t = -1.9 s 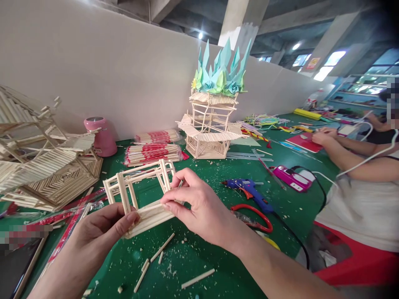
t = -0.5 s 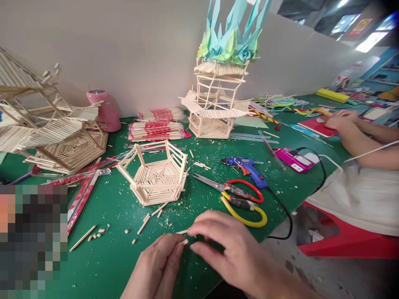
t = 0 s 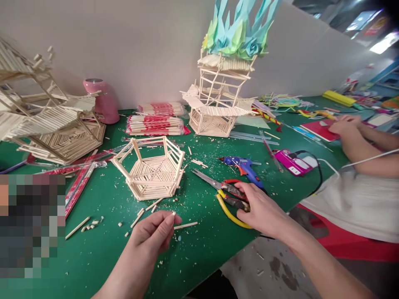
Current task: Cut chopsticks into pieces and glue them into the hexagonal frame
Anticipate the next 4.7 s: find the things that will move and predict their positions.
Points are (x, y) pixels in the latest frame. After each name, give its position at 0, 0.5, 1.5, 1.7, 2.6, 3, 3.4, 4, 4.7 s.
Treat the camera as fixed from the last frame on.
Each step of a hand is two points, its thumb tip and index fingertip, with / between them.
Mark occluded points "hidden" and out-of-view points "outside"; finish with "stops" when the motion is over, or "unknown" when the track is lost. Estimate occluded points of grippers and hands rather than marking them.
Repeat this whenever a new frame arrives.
red and yellow handled scissors: (226, 191) (218, 218) (199, 229) (199, 229) (201, 239) (201, 240) (199, 237) (207, 244) (202, 241)
short chopstick piece: (173, 216) (169, 214) (166, 217) (166, 216) (163, 221) (165, 223) (163, 216) (168, 232) (165, 227)
left hand: (175, 212)/(181, 222) (171, 212)/(176, 221) (169, 220)/(176, 216) (169, 221)/(177, 217) (164, 226)/(174, 229) (162, 231)/(170, 235) (162, 223)/(167, 221) (168, 238)/(170, 242) (164, 233)/(167, 225)
right hand: (241, 207)/(231, 188) (233, 238)/(221, 209) (210, 263)/(206, 225) (211, 265)/(206, 228) (216, 273)/(210, 250) (215, 275)/(208, 250) (208, 266)/(203, 241) (218, 270)/(214, 241) (210, 269)/(214, 241)

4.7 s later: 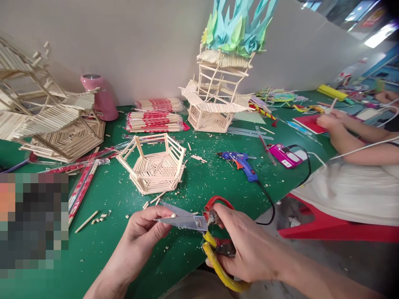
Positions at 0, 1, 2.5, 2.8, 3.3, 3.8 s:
short chopstick piece: (172, 217) (172, 215) (171, 221) (174, 214) (167, 209) (168, 209)
left hand: (172, 222)/(174, 216) (170, 219)/(172, 214) (170, 223)/(173, 219) (172, 217)/(175, 220) (168, 212)/(169, 209) (168, 212)/(170, 208)
right hand: (212, 251)/(215, 228) (210, 257)/(214, 229) (219, 255)/(213, 231) (217, 241)/(216, 226) (206, 242)/(209, 222) (206, 244)/(208, 222)

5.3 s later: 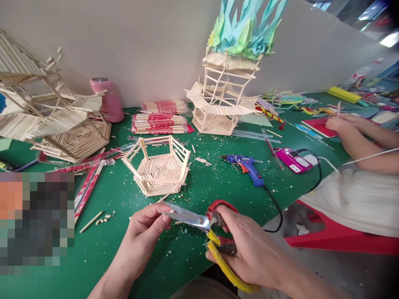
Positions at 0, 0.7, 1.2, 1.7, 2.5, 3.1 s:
red and yellow handled scissors: (209, 227) (208, 228) (206, 228) (243, 199) (229, 192) (229, 192)
short chopstick piece: (171, 213) (172, 213) (177, 219) (179, 218) (172, 220) (162, 193)
left hand: (169, 216)/(171, 211) (171, 216)/(173, 215) (179, 221)/(179, 225) (181, 218)/(185, 221) (176, 219)/(177, 238) (151, 192)/(154, 189)
right hand: (211, 250)/(212, 223) (207, 252)/(213, 231) (202, 250)/(213, 234) (243, 204)/(248, 200) (176, 223)/(168, 215) (181, 194)/(173, 192)

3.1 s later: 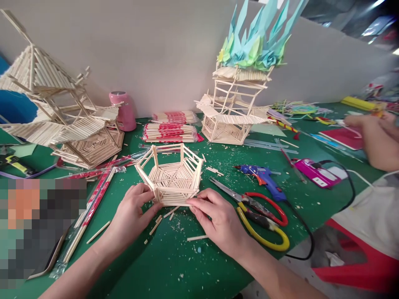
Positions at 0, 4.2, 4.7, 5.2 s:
hexagonal chopstick frame: (170, 175) (165, 163) stops
short chopstick piece: (173, 204) (173, 171) stops
left hand: (162, 202)/(164, 199) (168, 173)/(163, 184) (167, 177)/(162, 187) (155, 182)/(142, 180)
right hand: (195, 206)/(185, 204) (188, 164)/(183, 169) (186, 174)/(185, 173) (185, 173)/(183, 171)

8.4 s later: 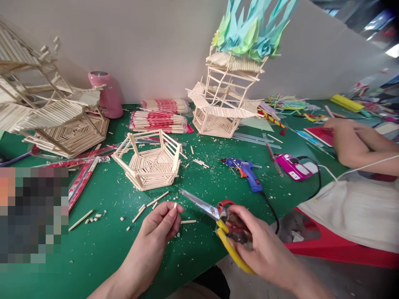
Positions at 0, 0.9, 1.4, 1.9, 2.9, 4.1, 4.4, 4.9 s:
red and yellow handled scissors: (222, 218) (202, 224) (202, 228) (203, 234) (201, 231) (203, 236) stops
short chopstick piece: (175, 207) (168, 209) (169, 212) (170, 214) (170, 213) (170, 217) stops
left hand: (179, 205)/(183, 214) (172, 212)/(178, 211) (170, 215)/(180, 215) (173, 217)/(182, 217) (173, 216)/(181, 214) (172, 219)/(182, 222) (172, 220)/(182, 222) (172, 222)/(183, 226)
right hand: (231, 235)/(225, 212) (206, 246)/(203, 216) (204, 251)/(205, 229) (210, 257)/(206, 238) (206, 260)/(205, 233) (206, 260)/(204, 239) (206, 259)/(206, 241) (205, 265)/(209, 238)

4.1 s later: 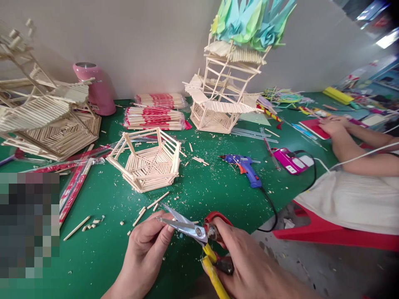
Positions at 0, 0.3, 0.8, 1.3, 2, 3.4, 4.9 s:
red and yellow handled scissors: (206, 237) (206, 237) (207, 236) (212, 243) (209, 232) (207, 230) (208, 234)
short chopstick piece: (173, 221) (173, 221) (174, 222) (175, 232) (172, 215) (171, 218) (171, 219)
left hand: (175, 224)/(186, 226) (175, 224)/(185, 226) (175, 227)/(188, 231) (179, 234)/(192, 240) (172, 218)/(176, 218) (173, 222)/(177, 220) (173, 222)/(177, 225)
right hand: (210, 261)/(208, 240) (211, 260)/(210, 242) (210, 266)/(213, 238) (220, 264)/(216, 243) (210, 254)/(213, 227) (209, 255)/(211, 230) (210, 248)/(213, 237)

